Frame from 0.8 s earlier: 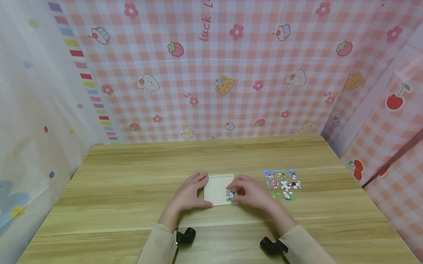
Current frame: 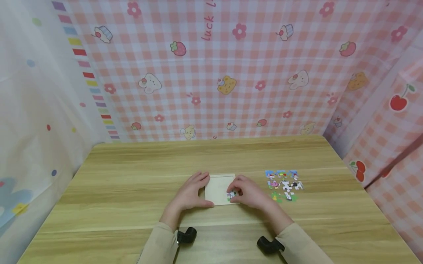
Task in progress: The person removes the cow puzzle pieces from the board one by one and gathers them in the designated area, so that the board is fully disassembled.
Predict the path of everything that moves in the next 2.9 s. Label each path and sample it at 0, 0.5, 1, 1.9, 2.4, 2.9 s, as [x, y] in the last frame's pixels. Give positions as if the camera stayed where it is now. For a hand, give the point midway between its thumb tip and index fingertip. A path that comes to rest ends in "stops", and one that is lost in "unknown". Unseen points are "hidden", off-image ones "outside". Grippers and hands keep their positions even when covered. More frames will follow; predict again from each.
cow jigsaw puzzle corner piece: [232, 196] [232, 196] [233, 194] [277, 192] [299, 195] [304, 196]
right hand: [227, 194] [228, 192] [231, 188] [271, 186] [294, 187] [298, 188]

